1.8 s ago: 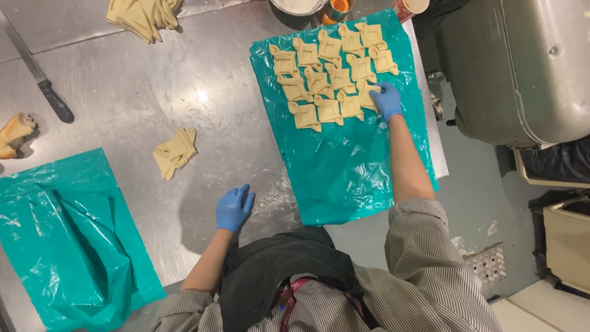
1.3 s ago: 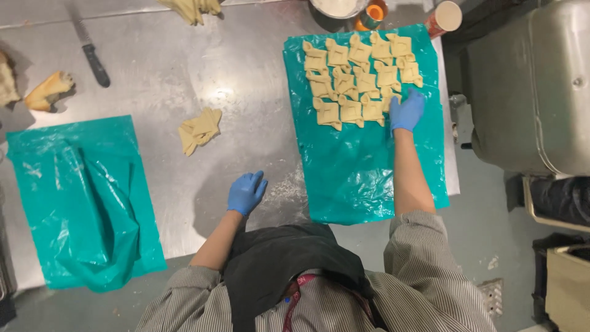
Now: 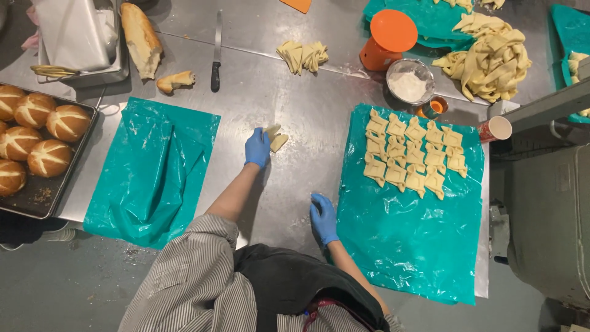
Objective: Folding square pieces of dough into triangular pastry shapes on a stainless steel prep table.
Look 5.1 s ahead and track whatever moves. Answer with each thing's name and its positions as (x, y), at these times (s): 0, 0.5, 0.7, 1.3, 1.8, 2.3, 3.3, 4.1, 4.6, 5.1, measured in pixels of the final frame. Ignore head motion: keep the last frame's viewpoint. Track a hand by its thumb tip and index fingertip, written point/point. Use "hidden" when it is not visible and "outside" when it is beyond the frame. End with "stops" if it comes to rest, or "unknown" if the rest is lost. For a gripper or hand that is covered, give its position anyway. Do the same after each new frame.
folded dough pastry: (270, 135) (297, 190) (294, 192) (296, 199) (299, 198) (295, 202) (296, 201) (292, 202) stops
left hand: (268, 133)/(265, 133) (293, 197)/(292, 191) (291, 196)/(292, 192) (290, 193)/(292, 193) (291, 193)/(292, 194) (283, 197)/(281, 193) (289, 193)/(290, 189) (289, 218)/(288, 214) stops
right hand: (312, 205)/(313, 196) (291, 195)/(294, 198) (294, 197)/(295, 198) (299, 195)/(301, 196) (302, 195)/(302, 193) (305, 204)/(305, 199) (301, 195)/(302, 190) (301, 216)/(294, 208) (298, 219)/(291, 211) (296, 219)/(290, 209)

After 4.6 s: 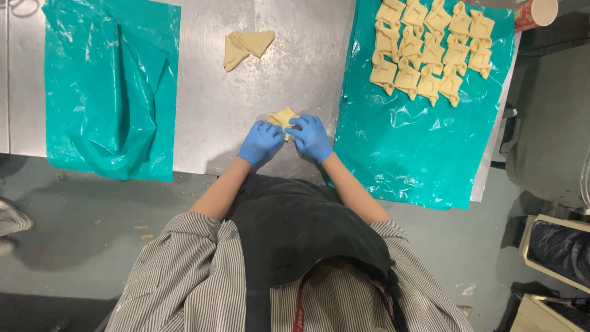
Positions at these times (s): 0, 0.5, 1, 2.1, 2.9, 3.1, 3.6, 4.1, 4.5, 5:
folded dough pastry: (284, 121) (283, 119) (290, 121) (294, 123) (298, 131) (295, 127) (325, 118) (443, 101) (482, 93) (474, 97)
left hand: (281, 141)/(281, 136) (281, 140)/(282, 135) (288, 114)/(286, 112) (294, 137)/(290, 112) (293, 125)/(294, 115) (291, 117)/(292, 113) (316, 115)/(318, 108) (321, 114)/(321, 99) (269, 121)/(264, 109) (269, 123)/(265, 111)
right hand: (293, 137)/(285, 129) (291, 138)/(284, 127) (293, 112)/(294, 108) (293, 131)/(293, 112) (304, 133)/(308, 116) (307, 128)/(315, 109) (332, 126)/(325, 115) (449, 110)/(442, 100) (489, 91)/(484, 87) (477, 95)/(485, 91)

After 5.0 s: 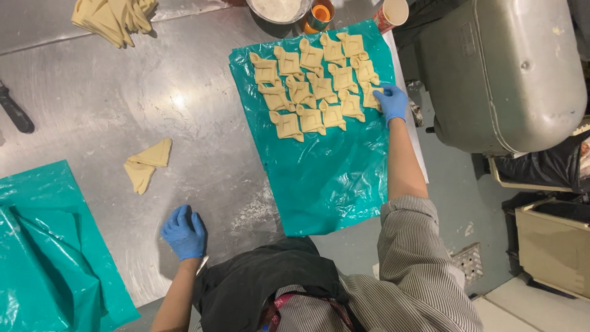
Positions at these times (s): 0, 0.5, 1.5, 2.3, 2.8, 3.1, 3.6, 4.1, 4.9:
folded dough pastry: (372, 96) (356, 108) stops
folded dough pastry: (156, 154) (156, 154) (205, 179) (221, 186) (221, 194) (221, 194) (221, 196) (219, 201) (215, 200)
left hand: (196, 214)/(186, 206) (180, 212)/(169, 203) (202, 183)/(201, 172) (203, 193)/(205, 188) (204, 201)/(198, 192) (205, 193)/(203, 190) (212, 194)/(205, 189) (206, 205)/(207, 200) (212, 222)/(211, 216)
right hand: (375, 91)/(381, 84) (272, 154)/(272, 141) (216, 201)/(212, 187) (232, 184)/(228, 178) (228, 198)/(225, 184) (218, 190)/(217, 184) (217, 191)/(214, 181) (222, 198)/(216, 194) (222, 220)/(214, 215)

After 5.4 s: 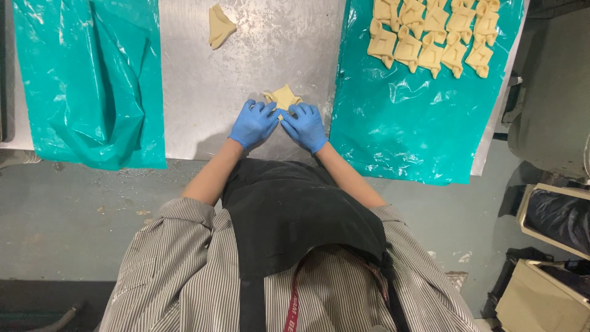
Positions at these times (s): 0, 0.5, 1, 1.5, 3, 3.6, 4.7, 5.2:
left hand: (276, 122)/(277, 111) (281, 121)/(277, 114) (279, 121)/(280, 115) (282, 122)/(279, 113) (282, 104)/(275, 102) (283, 99)/(283, 93) (287, 115)/(284, 89) (282, 104)/(280, 79)
right hand: (283, 123)/(281, 111) (283, 122)/(283, 114) (283, 124)/(284, 118) (287, 107)/(287, 103) (288, 98)/(290, 92) (288, 93)/(290, 89) (292, 111)/(291, 90) (291, 112)/(291, 88)

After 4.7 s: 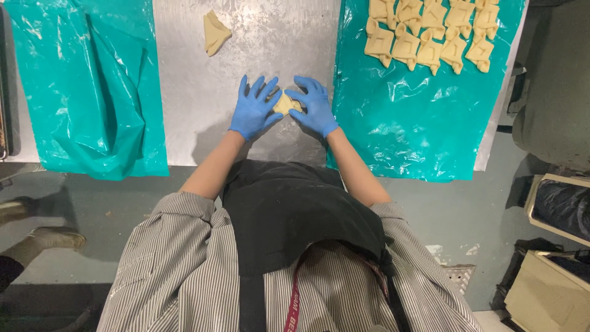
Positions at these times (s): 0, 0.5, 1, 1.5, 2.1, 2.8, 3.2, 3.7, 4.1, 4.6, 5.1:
folded dough pastry: (286, 103) (286, 104) (287, 105) (295, 101) (345, 80) (373, 79) (375, 78) (376, 78) (370, 78) stops
folded dough pastry: (216, 33) (216, 33) (216, 33) (216, 33) (216, 33) (216, 33) (216, 33) (216, 33) (218, 32) (279, 94) (280, 89)
left hand: (284, 117)/(280, 91) (279, 106)/(276, 82) (283, 99)/(281, 91) (297, 99)/(298, 92) (299, 96)/(299, 80) (274, 102)/(273, 91) (274, 102)/(272, 91) (268, 98)/(267, 89) (221, 34)/(207, 33) (273, 87)/(272, 82) (278, 98)/(271, 90)
right hand: (289, 113)/(287, 92) (288, 114)/(288, 89) (296, 105)/(299, 79) (296, 107)/(295, 94) (351, 76)/(349, 67) (371, 73)/(387, 67) (376, 74)/(393, 72) (386, 69)/(401, 66) (325, 88)/(330, 80) (284, 101)/(285, 87) (281, 99)/(281, 90)

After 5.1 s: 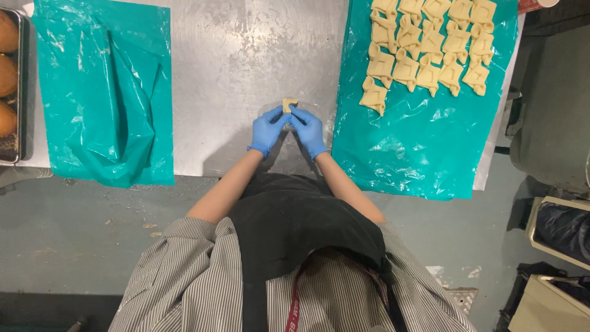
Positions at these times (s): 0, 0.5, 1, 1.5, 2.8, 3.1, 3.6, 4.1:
folded dough pastry: (289, 107) (288, 106) (288, 108) (287, 117) (285, 118) (284, 118) (284, 117) (279, 116)
left hand: (287, 116)/(280, 107) (287, 113)/(280, 106) (282, 110)/(279, 105) (277, 112)/(275, 109) (278, 131)/(281, 123) (276, 136)/(279, 127) (278, 135)/(282, 122) (283, 138)/(281, 132)
right hand: (290, 116)/(290, 108) (293, 111)/(288, 111) (291, 113)/(292, 107) (295, 115)/(297, 107) (296, 128)/(286, 123) (290, 133)/(286, 125) (289, 127)/(289, 123) (286, 127)/(287, 116)

